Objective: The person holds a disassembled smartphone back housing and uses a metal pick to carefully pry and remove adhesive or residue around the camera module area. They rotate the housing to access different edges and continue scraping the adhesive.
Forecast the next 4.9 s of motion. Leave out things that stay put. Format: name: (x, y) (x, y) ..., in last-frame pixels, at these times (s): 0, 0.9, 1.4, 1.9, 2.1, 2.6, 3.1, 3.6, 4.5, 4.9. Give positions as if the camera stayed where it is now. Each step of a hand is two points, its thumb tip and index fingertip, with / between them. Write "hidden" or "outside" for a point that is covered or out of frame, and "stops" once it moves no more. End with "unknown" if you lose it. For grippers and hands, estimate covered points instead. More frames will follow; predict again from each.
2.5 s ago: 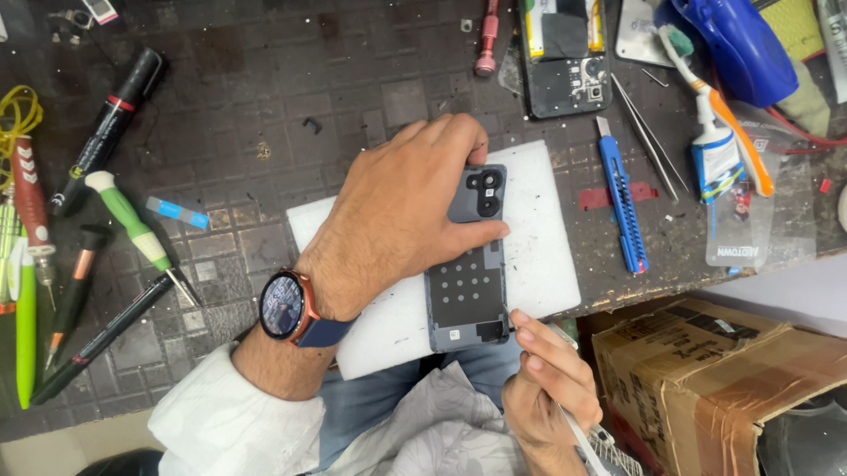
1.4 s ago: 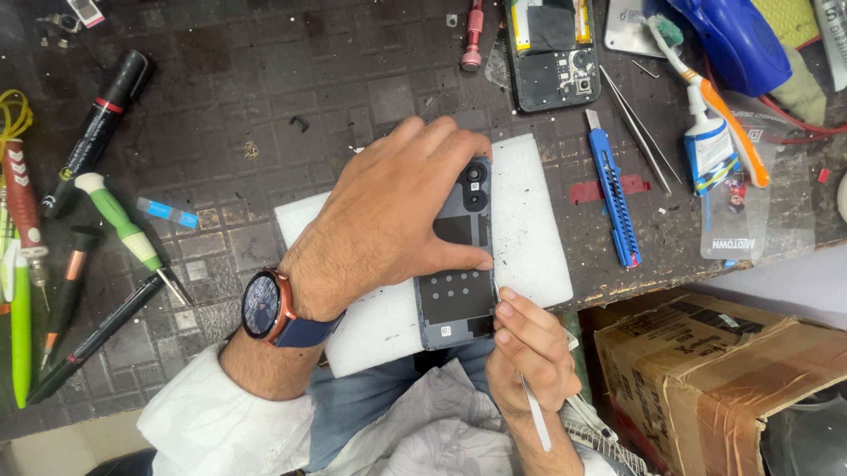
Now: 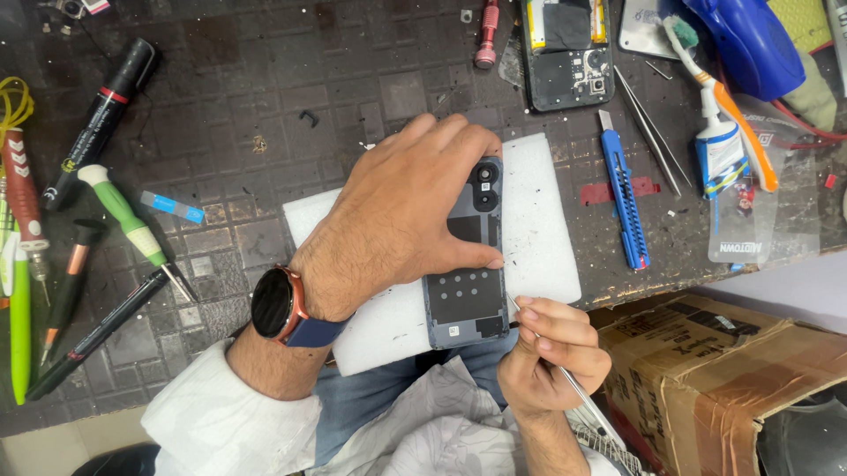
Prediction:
gray smartphone back housing: (463, 253) (463, 254) (466, 254) (438, 256) (442, 253) (438, 261) stops
slim metal pick: (566, 376) (536, 368) (623, 345) (591, 350) (579, 344) (514, 255) (499, 247) (634, 295) (534, 316) (522, 318)
left hand: (496, 271)/(491, 150) (495, 269)/(490, 152) (496, 247)/(487, 160) (461, 215)/(448, 177) (464, 238)/(459, 163) (462, 250)/(457, 177) (465, 256)/(462, 182) (468, 257)/(465, 173) (465, 267)/(470, 197) (465, 268)/(470, 198)
right hand: (527, 319)/(552, 337) (513, 306)/(523, 332) (588, 319)/(593, 311) (555, 314)/(560, 311) (543, 304)/(549, 299) (480, 267)/(495, 251) (484, 254)/(496, 250) (605, 284)/(567, 269) (507, 277)/(517, 277) (497, 273)/(508, 279)

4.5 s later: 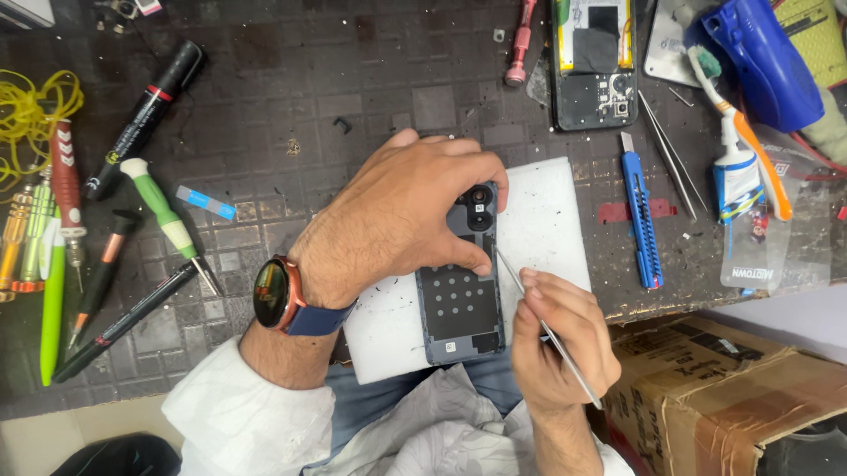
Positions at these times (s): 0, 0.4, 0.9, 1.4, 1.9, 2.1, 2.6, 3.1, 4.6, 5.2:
slim metal pick: (548, 329) (536, 331) (524, 319) (531, 320) (529, 316) (527, 312) (530, 321) (532, 322) (634, 323) (662, 357)
left hand: (482, 277)/(492, 209) (481, 278)/(491, 210) (479, 274)/(494, 211) (484, 276)/(496, 210) (480, 276)/(491, 213) (478, 277)/(491, 211) (482, 280)/(492, 211) (481, 277)/(489, 209) (498, 237)/(506, 179) (485, 293)/(516, 179)
right hand: (523, 289)/(533, 290) (512, 285)/(525, 291) (503, 282)/(511, 283) (503, 280)/(518, 282) (500, 273)/(514, 276) (497, 270)/(511, 274) (501, 281)/(515, 286) (498, 277)/(513, 282) (612, 287)/(601, 272) (618, 323)/(625, 289)

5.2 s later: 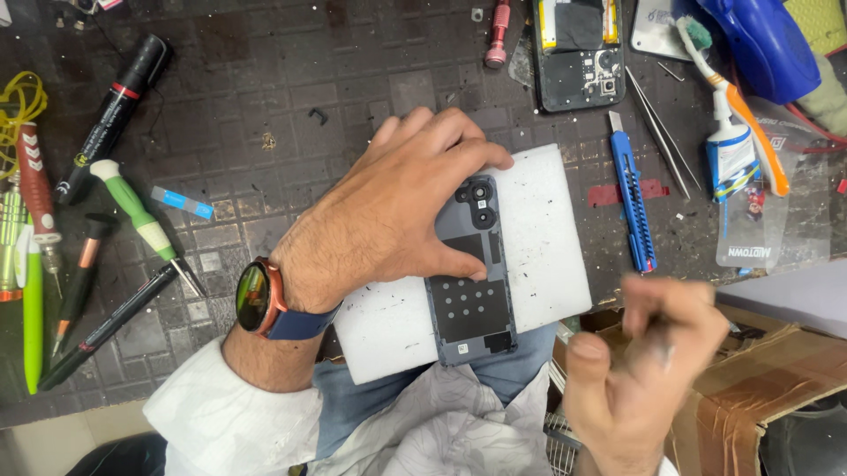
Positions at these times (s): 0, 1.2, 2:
slim metal pick: (659, 344) (516, 237) (505, 238)
left hand: (478, 283)/(506, 164) (474, 276)/(485, 189) (473, 285)/(475, 197)
right hand: (614, 310)/(620, 275) (536, 248)/(515, 230) (511, 243)/(507, 230)

